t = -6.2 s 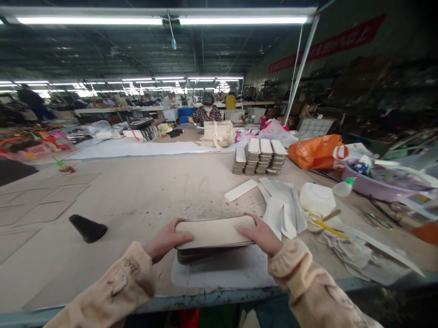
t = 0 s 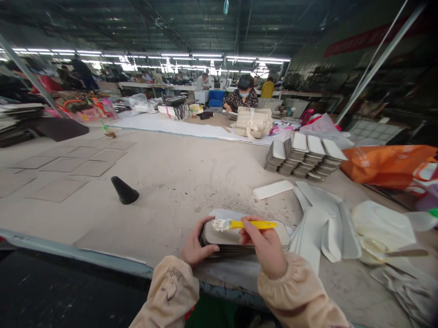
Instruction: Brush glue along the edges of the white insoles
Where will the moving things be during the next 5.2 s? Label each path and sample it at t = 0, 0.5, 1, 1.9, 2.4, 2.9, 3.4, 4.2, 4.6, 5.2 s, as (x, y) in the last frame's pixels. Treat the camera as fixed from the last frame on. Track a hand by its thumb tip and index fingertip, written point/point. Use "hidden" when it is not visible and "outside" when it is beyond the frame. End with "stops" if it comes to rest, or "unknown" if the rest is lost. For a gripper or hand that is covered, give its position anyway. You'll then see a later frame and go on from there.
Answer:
yellow glue brush: (245, 224) (273, 228) (284, 234) (309, 239) (339, 236) outside outside (408, 294) (327, 227) (292, 224)
stack of beige oblong panels: (243, 240) (243, 239) (243, 239) (242, 239) (245, 240) (255, 251) stops
white insole: (310, 239) (310, 239) (310, 239) (310, 239) (310, 239) (310, 239) (314, 238) (295, 257) (252, 224) (245, 231)
right hand: (246, 220)/(243, 222) (270, 222)/(268, 226) (278, 227)/(276, 229) (301, 230)/(299, 235) (347, 234)/(338, 232) outside outside (403, 301)/(397, 287) (309, 229)/(315, 225) (283, 226)/(285, 223)

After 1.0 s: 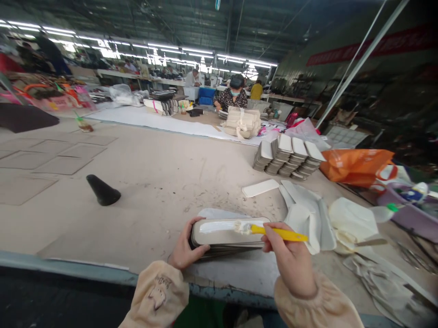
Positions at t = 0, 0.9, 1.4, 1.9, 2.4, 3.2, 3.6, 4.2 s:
yellow glue brush: (271, 231) (293, 235) (318, 231) (400, 274) (418, 283) (373, 278) (309, 223) (278, 221)
stack of beige oblong panels: (231, 238) (230, 238) (234, 239) (243, 250) stops
white insole: (292, 237) (292, 237) (292, 237) (292, 237) (296, 233) (281, 253) (241, 223) (233, 230)
right hand: (266, 225)/(264, 227) (286, 227)/(284, 231) (325, 229)/(318, 227) (426, 285)/(409, 282) outside/(429, 295) (369, 286)/(364, 274) (293, 226)/(298, 222) (269, 223)/(271, 220)

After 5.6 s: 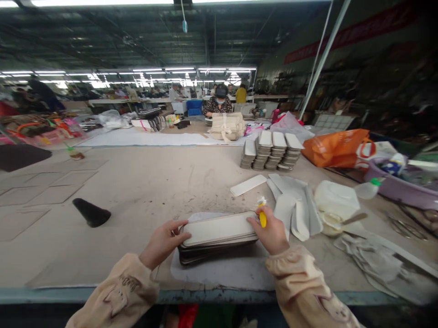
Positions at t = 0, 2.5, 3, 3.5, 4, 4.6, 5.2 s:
yellow glue brush: (262, 214) hidden hidden (416, 222) (300, 205) (267, 203) (264, 201)
beige oblong panel: (218, 233) (228, 224) (228, 224) (228, 224) (228, 224) (222, 225) (224, 225)
white insole: (218, 229) (228, 222) (228, 222) (228, 222) (228, 222) (222, 223) (223, 223)

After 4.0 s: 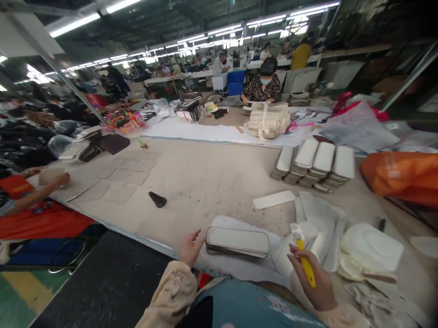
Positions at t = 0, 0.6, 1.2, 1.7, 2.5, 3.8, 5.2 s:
yellow glue brush: (303, 256) (276, 237) (274, 234) (287, 221) (293, 218) (285, 223) hidden
beige oblong panel: (237, 241) (236, 238) (237, 239) (239, 226) (236, 225) (237, 230) (183, 205)
white insole: (237, 240) (236, 237) (237, 238) (239, 225) (236, 223) (237, 228) (183, 204)
left hand: (204, 237)/(201, 231) (213, 229)/(214, 225) (212, 230)/(213, 227) (205, 215)/(209, 215) (208, 220)/(212, 213) (201, 217)/(207, 218) (181, 193)/(181, 192)
right hand: (292, 261)/(296, 256) (265, 236)/(270, 236) (264, 235)/(268, 234) (272, 223)/(282, 219) (273, 221)/(287, 217) (268, 226)/(281, 220) unknown

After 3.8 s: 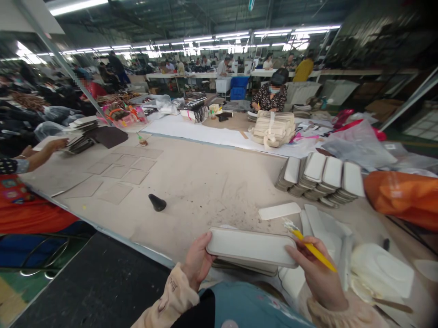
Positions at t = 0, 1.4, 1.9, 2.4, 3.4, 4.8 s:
yellow glue brush: (309, 246) hidden hidden (283, 247) (234, 249) (244, 254)
stack of beige oblong panels: (246, 267) (246, 267) (246, 267) (246, 267) (244, 255) (241, 255)
beige oblong panel: (252, 248) (185, 211) (188, 211) stops
white insole: (252, 246) (185, 210) (188, 210) stops
left hand: (213, 232)/(219, 232) (184, 198)/(183, 197) (185, 200)/(183, 195) (185, 235)/(184, 231) (219, 264)/(221, 237) (217, 259)/(219, 237)

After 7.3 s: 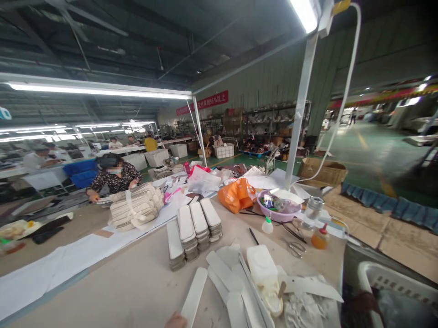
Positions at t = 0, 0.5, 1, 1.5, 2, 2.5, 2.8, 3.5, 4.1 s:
white insole: hidden hidden (188, 326) outside hidden outside outside outside outside

